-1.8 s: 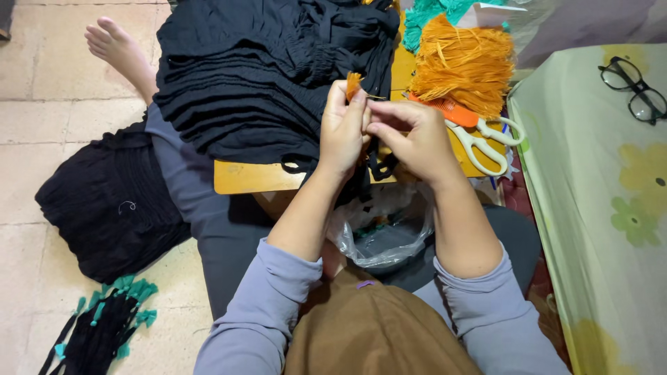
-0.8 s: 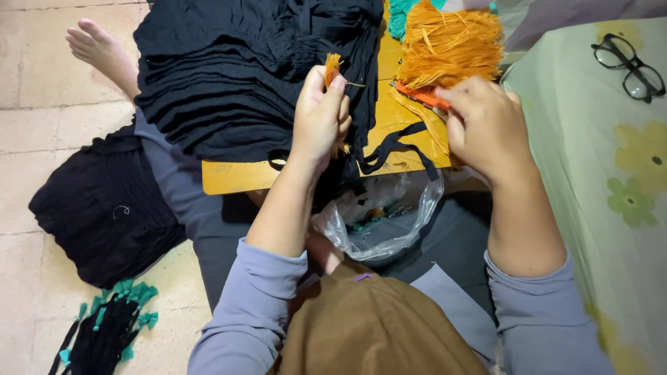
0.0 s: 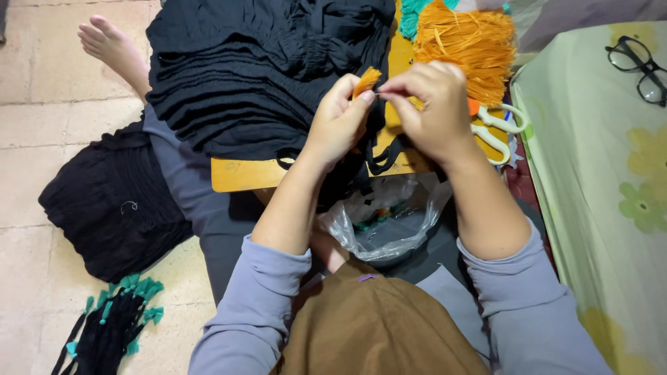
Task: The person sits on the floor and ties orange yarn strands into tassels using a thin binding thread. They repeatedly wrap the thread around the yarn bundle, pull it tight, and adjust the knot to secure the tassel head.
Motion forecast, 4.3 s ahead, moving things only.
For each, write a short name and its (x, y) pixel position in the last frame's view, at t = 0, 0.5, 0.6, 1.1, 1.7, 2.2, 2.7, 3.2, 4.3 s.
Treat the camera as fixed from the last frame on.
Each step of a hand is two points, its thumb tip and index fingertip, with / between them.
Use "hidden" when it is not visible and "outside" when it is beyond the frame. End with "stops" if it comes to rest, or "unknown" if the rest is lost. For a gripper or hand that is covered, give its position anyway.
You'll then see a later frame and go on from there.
small orange yarn bundle: (365, 84) (370, 85) (370, 84) (393, 125) (400, 120) (408, 111) (407, 116) (400, 108) (377, 120)
left hand: (368, 93)/(370, 91) (375, 95)/(378, 98) (375, 95)/(377, 98) (374, 73)/(403, 78) (393, 132)/(415, 123) (394, 128)/(416, 125) (394, 139)/(420, 124) (389, 113)/(405, 130) (373, 112)/(383, 121)
right hand: (383, 91)/(382, 91) (462, 105)/(462, 101) (464, 106)/(463, 104) (410, 109)/(387, 70) (408, 68)/(392, 47) (404, 68)/(395, 41) (409, 61)/(394, 41) (409, 106)/(389, 51) (379, 89)/(372, 88)

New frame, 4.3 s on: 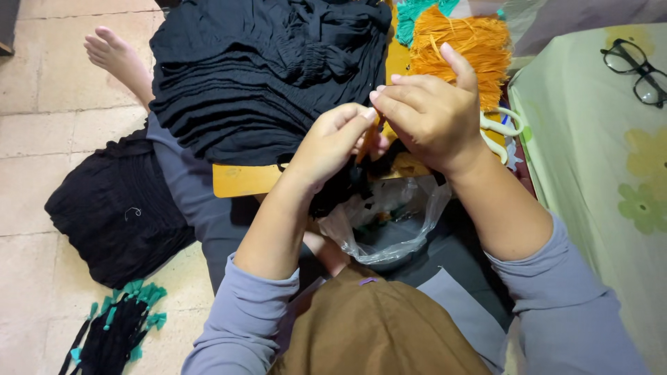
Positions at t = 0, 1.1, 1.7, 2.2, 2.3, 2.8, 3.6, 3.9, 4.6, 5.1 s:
small orange yarn bundle: (373, 125) (381, 106) (374, 107) (385, 104) (383, 108) (373, 104) (375, 110) (378, 112) (414, 99) (460, 66)
black fabric drawstring: (428, 159) (428, 159) (428, 159) (428, 159) (428, 159) (428, 159) (428, 159) (428, 159) (435, 164) (410, 112)
left hand: (369, 117)/(380, 126) (365, 117)/(377, 127) (369, 113)/(381, 123) (360, 138)/(368, 126) (349, 126)/(345, 98) (370, 114)/(388, 115) (371, 113)/(376, 128) (375, 115)/(378, 131) (424, 150)/(430, 135) (387, 118)/(398, 109)
right hand: (374, 96)/(367, 95) (411, 96)/(402, 86) (362, 101)/(365, 92) (393, 89)/(386, 78) (391, 93)/(381, 83) (371, 101)/(366, 87) (399, 106)/(385, 99) (387, 109)/(381, 105) (429, 76)/(429, 72) (455, 55)/(455, 50)

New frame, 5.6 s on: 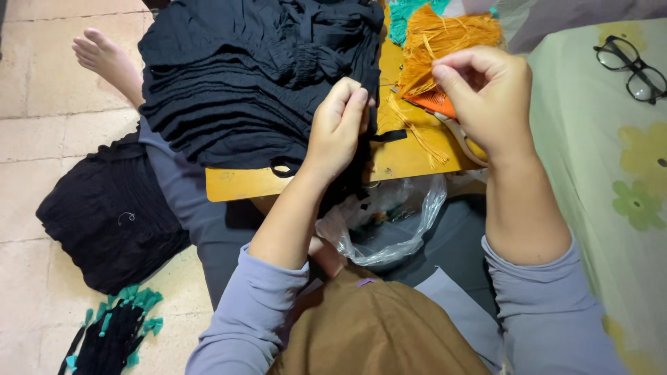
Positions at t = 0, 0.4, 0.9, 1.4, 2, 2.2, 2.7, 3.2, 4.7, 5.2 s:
small orange yarn bundle: (438, 81) hidden hidden hidden hidden (365, 119) (359, 115) (369, 104) (391, 112) (384, 118)
black fabric drawstring: (370, 109) (382, 95) (368, 93) (373, 94) (377, 101) (384, 107) (380, 108) (375, 106) (389, 109) (386, 131)
left hand: (361, 91)/(375, 100) (375, 98)/(380, 96) (375, 95)/(377, 90) (380, 100)/(381, 94) (381, 103)/(380, 99) (386, 110)/(384, 109) (385, 106)/(380, 107) (380, 110)/(373, 97) (396, 127)/(390, 118) (383, 125)/(384, 119)
right hand: (439, 66)/(435, 62) (399, 88)/(397, 85) (383, 89)/(380, 87) (390, 88)/(387, 88) (392, 90)/(389, 88) (393, 93)/(389, 92) (404, 72)/(375, 97) (397, 81)/(372, 97) (390, 109)/(395, 108) (395, 116)/(390, 113)

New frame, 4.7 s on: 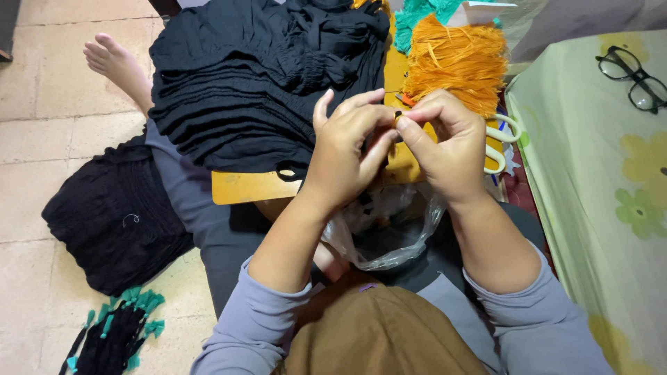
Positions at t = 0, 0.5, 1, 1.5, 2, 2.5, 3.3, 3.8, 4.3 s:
small orange yarn bundle: (396, 119) (389, 125) (378, 132) (393, 125) (391, 122) (383, 125) (382, 124) hidden hidden
black fabric drawstring: (397, 116) (395, 136) (374, 150) (377, 158) (374, 155) (374, 155) (374, 154) hidden hidden
thin orange binding thread: hidden hidden hidden hidden hidden (414, 122) (416, 121) (414, 108) (419, 85)
left hand: (401, 133)/(395, 124) (388, 131)/(388, 125) (372, 131)/(386, 110) (387, 122)/(389, 138) (386, 122)/(386, 131) (376, 125)/(379, 132) (375, 128)/(379, 133) (398, 146)/(397, 147) (397, 151)/(396, 144)
right hand: (394, 116)/(400, 114) (400, 123)/(395, 120) (400, 123)/(393, 123) (400, 121)/(396, 120) (390, 118)/(391, 119) (422, 116)/(421, 114) (426, 123)/(430, 120) (428, 105)/(426, 100) (440, 53)/(442, 51)

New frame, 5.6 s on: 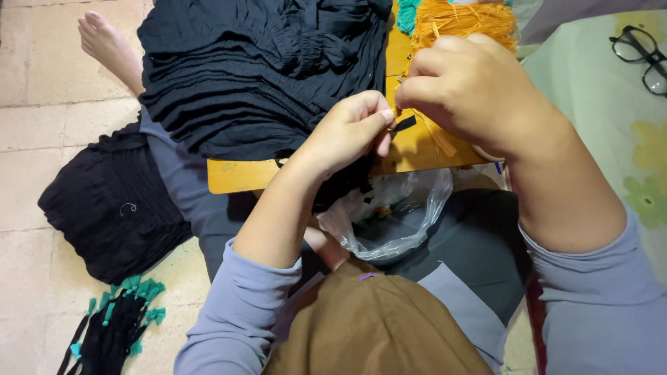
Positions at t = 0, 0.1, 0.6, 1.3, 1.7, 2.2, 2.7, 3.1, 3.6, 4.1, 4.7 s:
small orange yarn bundle: (396, 114) (395, 114) (388, 102) (395, 108) (382, 95) (390, 110) (387, 95) (394, 106) (388, 90) (381, 97) (381, 92)
black fabric drawstring: (373, 152) (373, 153) (374, 136) (376, 139) (375, 138) (371, 147) (378, 138) (375, 144) (374, 134) (374, 137) (377, 122)
thin orange binding thread: (398, 110) (397, 110) (390, 106) (396, 106) (382, 107) (384, 107) (385, 107) (387, 102) (388, 96) (386, 95) (387, 91)
left hand: (384, 113)/(389, 125) (383, 115)/(388, 126) (380, 103)/(385, 115) (387, 110)/(388, 117) (378, 93)/(385, 106) (384, 107)/(387, 113) (384, 94)/(388, 105) (384, 101)/(388, 106) (381, 90)/(385, 102) (375, 94)/(386, 102) (381, 95)/(374, 99)
right hand: (399, 88)/(412, 98) (397, 90)/(411, 98) (386, 110)/(380, 111) (392, 96)/(389, 99) (389, 112)/(377, 121) (402, 95)/(393, 93) (390, 107)/(381, 114) (404, 91)/(396, 90) (394, 99)/(392, 99) (388, 84)/(386, 92) (387, 81)/(385, 87)

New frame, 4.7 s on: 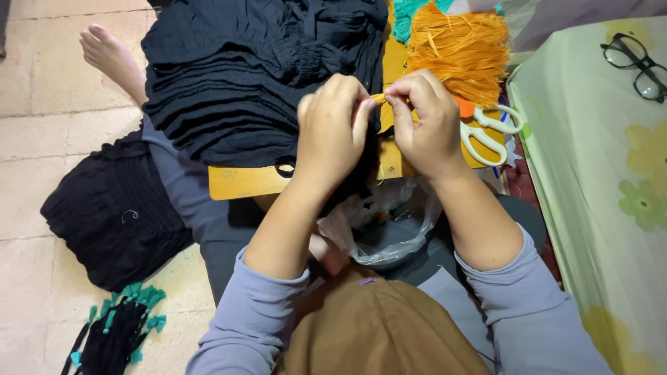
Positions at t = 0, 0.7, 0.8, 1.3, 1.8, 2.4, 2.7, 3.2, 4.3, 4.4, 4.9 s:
small orange yarn bundle: (378, 98) (374, 103) (373, 108) (369, 122) (373, 118) (369, 126) (366, 132) (365, 121) (371, 116) (371, 116) (362, 117)
black fabric drawstring: (374, 127) (371, 131) (371, 131) (366, 142) (367, 142) (364, 145) (364, 149) (363, 144) stops
thin orange binding thread: (384, 97) hidden hidden hidden hidden (374, 121) (374, 121) (370, 118) hidden hidden (365, 110)
left hand: (378, 101)/(372, 105) (369, 101)/(370, 97) (371, 107)/(372, 106) (367, 112)/(365, 117) (371, 118)/(371, 121) (364, 117)/(364, 128) (366, 122)/(362, 133) (358, 115)/(358, 123) (364, 111)/(366, 110) (367, 114)/(368, 110) (362, 117)/(362, 120)
right hand: (384, 88)/(382, 93) (379, 92)/(380, 94) (377, 95)/(378, 93) (365, 111)/(365, 111) (370, 113)/(375, 117) (369, 115)/(365, 116) (376, 107)/(373, 114) (373, 110)/(374, 117) (371, 118)/(373, 122) (371, 115)/(371, 119) (372, 108)/(365, 101)

